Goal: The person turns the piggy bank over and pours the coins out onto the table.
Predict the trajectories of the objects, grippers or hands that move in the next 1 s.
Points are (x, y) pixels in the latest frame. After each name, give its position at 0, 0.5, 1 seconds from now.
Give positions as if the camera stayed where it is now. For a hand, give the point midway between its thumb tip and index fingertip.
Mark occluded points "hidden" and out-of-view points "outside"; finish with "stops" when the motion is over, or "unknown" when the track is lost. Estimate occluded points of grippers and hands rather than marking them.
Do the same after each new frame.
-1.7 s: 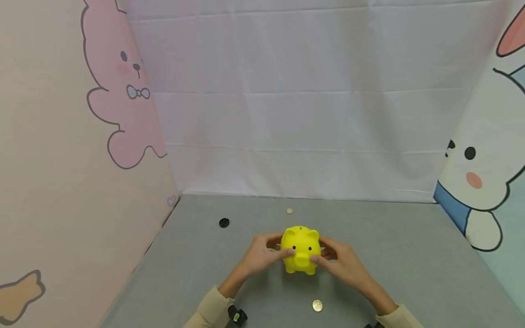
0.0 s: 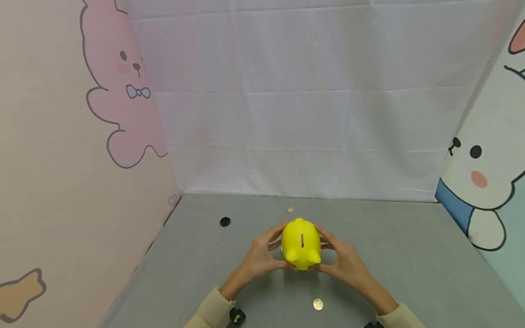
yellow piggy bank: (301, 244) (301, 253) (303, 255)

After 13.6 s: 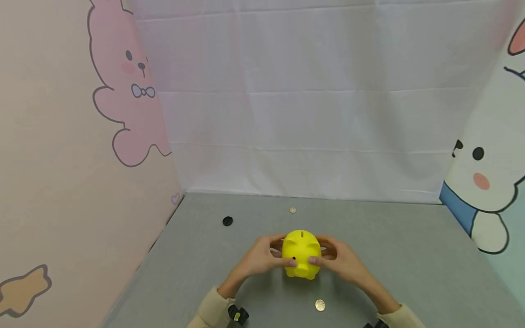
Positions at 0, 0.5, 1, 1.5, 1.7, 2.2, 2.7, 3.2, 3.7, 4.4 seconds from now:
yellow piggy bank: (301, 254) (302, 244) (302, 249) (301, 253) (301, 258) (302, 256) (301, 250) (287, 247) (258, 245) (236, 246)
left hand: (294, 249) (293, 244) (294, 244) (293, 244) (293, 248) (293, 251) (291, 248) (277, 245) (248, 243) (226, 245)
right hand: (309, 248) (310, 248) (309, 244) (309, 246) (308, 251) (309, 253) (308, 252) (292, 250) (262, 246) (240, 246)

